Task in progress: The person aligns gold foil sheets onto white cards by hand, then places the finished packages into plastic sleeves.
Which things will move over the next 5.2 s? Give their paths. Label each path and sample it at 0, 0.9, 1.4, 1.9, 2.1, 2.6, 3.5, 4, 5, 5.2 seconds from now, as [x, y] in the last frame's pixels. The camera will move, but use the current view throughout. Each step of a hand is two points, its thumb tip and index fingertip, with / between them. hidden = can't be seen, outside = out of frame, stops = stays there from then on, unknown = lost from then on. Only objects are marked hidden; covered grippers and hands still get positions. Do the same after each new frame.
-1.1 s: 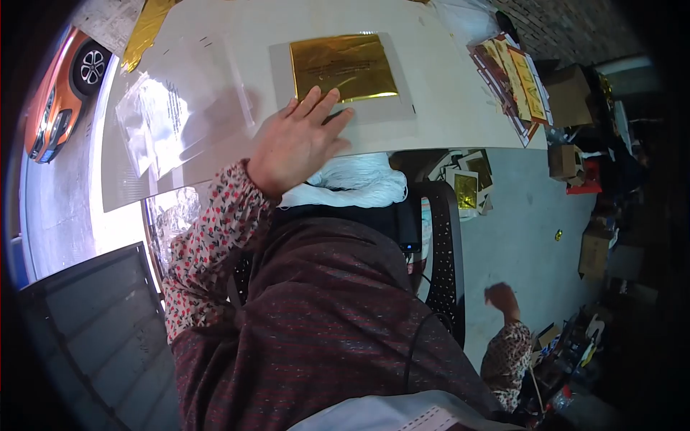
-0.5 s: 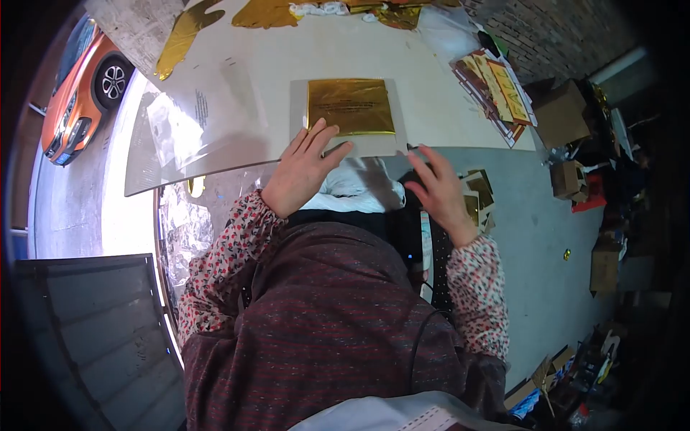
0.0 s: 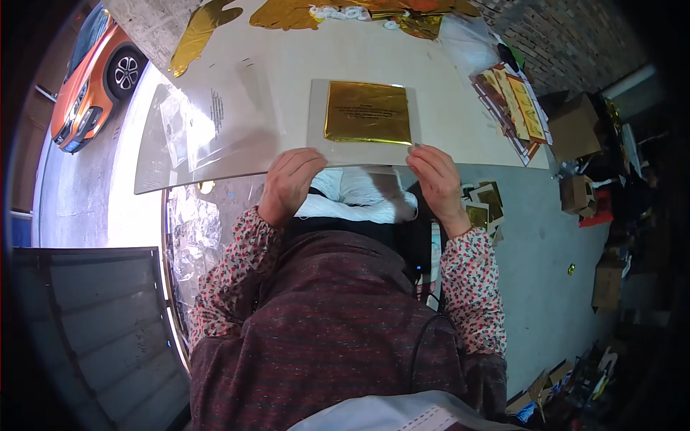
gold foil card in clear plastic sleeve: [365, 115] [367, 117] [362, 120] [485, 223] [537, 219] [489, 214] hidden hidden hidden hidden
empty clear plastic sleeve with printed text: [213, 113] [213, 113] [213, 113] [213, 113] [213, 113] [213, 113] [213, 113] [213, 113] [225, 99] [213, 111]
left hand: [314, 169]/[321, 160] [323, 149]/[326, 145] [311, 163]/[326, 156] [462, 221]/[473, 218] [453, 198]/[466, 186] [341, 198]/[345, 187] [265, 216]/[263, 206] [183, 173]/[179, 162] [188, 117]/[182, 105] [182, 118]/[175, 106]
right hand: [415, 167]/[413, 158] [418, 148]/[427, 149] [409, 169]/[412, 154] [531, 249]/[535, 240] [555, 256]/[559, 251] [459, 262]/[467, 249] [286, 133]/[279, 99] [253, 126]/[253, 104] [271, 104]/[271, 87] [327, 56]/[330, 42]

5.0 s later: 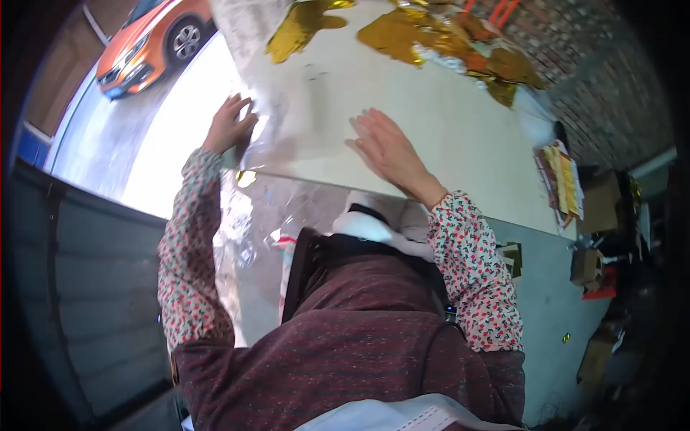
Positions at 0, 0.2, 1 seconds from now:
empty clear plastic sleeve with printed text: [302, 112] [283, 122] [293, 69]
left hand: [254, 117]/[249, 100] [247, 115]/[241, 99] [436, 52]/[437, 45]
right hand: [361, 141]/[364, 121] [429, 108]/[432, 93] [489, 24]/[489, 24]

